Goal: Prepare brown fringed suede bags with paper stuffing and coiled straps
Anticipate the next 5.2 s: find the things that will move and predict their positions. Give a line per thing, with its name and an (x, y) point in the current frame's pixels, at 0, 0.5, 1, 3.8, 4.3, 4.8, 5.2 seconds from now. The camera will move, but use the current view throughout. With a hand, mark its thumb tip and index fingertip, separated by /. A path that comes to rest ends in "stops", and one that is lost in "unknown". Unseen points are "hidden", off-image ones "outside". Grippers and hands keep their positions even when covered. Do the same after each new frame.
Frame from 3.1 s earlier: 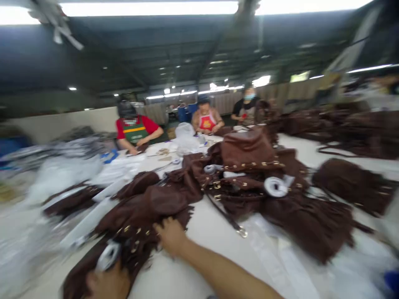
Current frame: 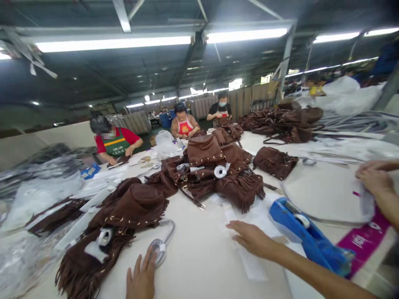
brown fringed bag with long wrapped strap: (204, 151) (199, 151) hidden (169, 262) (173, 273) (174, 283) (176, 288)
right hand: (237, 238)/(228, 228) (208, 155)/(214, 154) unknown

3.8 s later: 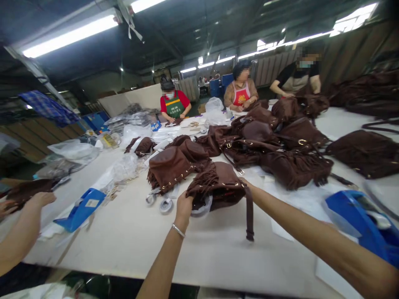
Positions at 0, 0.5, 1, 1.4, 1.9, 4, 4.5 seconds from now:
brown fringed bag with long wrapped strap: (216, 186) (217, 194) (219, 197) (223, 196) (225, 195) (203, 230) (201, 226)
left hand: (195, 193)/(196, 188) (197, 206)/(194, 195) unknown

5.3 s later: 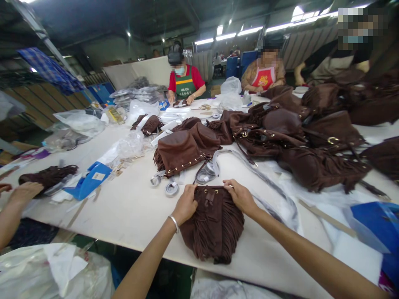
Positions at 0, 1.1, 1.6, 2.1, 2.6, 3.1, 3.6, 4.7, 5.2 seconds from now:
brown fringed bag with long wrapped strap: (212, 223) (211, 222) (211, 222) (209, 221) (211, 229) (220, 240) (220, 234) (217, 238) (215, 239)
left hand: (193, 203)/(200, 187) (193, 190)/(196, 188) (208, 189)/(212, 189) (209, 191)/(210, 193) (207, 197)/(214, 196) (227, 218)/(229, 217) (222, 214)/(223, 215) (213, 210)/(220, 198) (206, 205)/(208, 203)
right hand: (227, 186)/(226, 188) (253, 220)/(248, 221) (216, 203)/(209, 187) (213, 200)/(206, 196) (229, 203)/(230, 203) (238, 222)/(237, 227) (245, 213)/(239, 215) (227, 208)/(224, 211) (215, 208)/(214, 209)

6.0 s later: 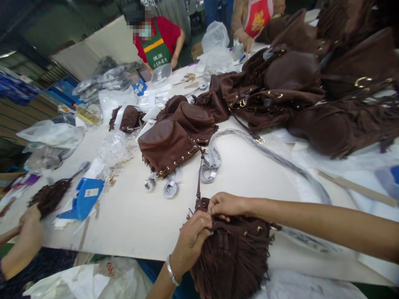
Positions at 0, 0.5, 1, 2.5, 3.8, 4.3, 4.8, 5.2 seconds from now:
brown fringed bag with long wrapped strap: (231, 253) (235, 248) (236, 264) (221, 264) (226, 275) (224, 270) (223, 265) (223, 262)
left hand: (209, 229)/(213, 234) (200, 216)/(200, 214) (203, 218)/(196, 219) (209, 221)/(205, 222) (197, 225)/(200, 212) (194, 228)/(200, 214) (203, 218)/(204, 209) (200, 216)/(199, 214)
right hand: (211, 213)/(213, 215) (210, 204)/(208, 202) (207, 212)/(202, 208) (226, 230)/(225, 229) (205, 223)/(203, 218) (212, 220)/(210, 220) (239, 231)/(238, 225) (242, 227)/(246, 226)

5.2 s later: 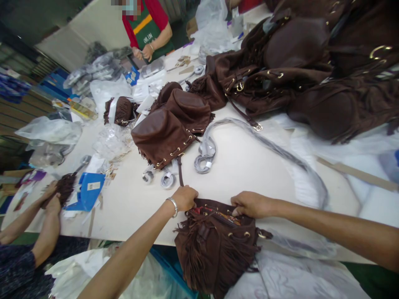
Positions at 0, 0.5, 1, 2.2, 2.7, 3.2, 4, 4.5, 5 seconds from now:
brown fringed bag with long wrapped strap: (216, 247) (214, 237) (218, 238) (229, 216) (227, 210) (224, 216) (227, 216) (227, 218) (225, 215)
left hand: (195, 206)/(195, 204) (195, 192)/(197, 188) (203, 196)/(195, 207) (209, 208)/(212, 195) (204, 247)/(213, 249) (172, 234)/(174, 227) (202, 203)/(203, 199) (213, 222)/(219, 214) (218, 210)/(223, 202)
right hand: (235, 214)/(239, 214) (233, 196)/(231, 193) (239, 214)/(239, 211) (225, 179)/(223, 174) (226, 180)/(225, 174) (228, 185)/(223, 175) (208, 191)/(206, 189) (207, 189)/(205, 187) (219, 204)/(213, 201)

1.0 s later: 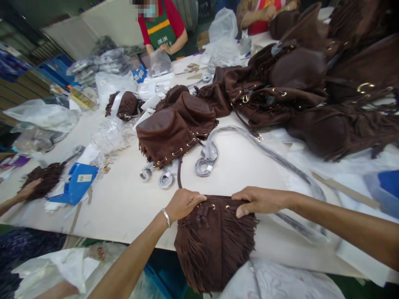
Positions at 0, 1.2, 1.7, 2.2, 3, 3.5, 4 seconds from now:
brown fringed bag with long wrapped strap: (215, 241) (225, 220) (223, 214) (220, 220) (224, 220) (224, 222) (221, 219)
left hand: (204, 197)/(194, 207) (209, 210)/(212, 196) (201, 249)/(210, 252) (170, 233)/(172, 226) (201, 204)/(202, 201) (213, 223)/(219, 216) (216, 213)/(222, 205)
right hand: (241, 216)/(239, 214) (225, 182)/(223, 178) (226, 184)/(225, 178) (229, 189)/(224, 178) (209, 192)/(207, 191) (208, 190)/(206, 188) (219, 206)/(213, 203)

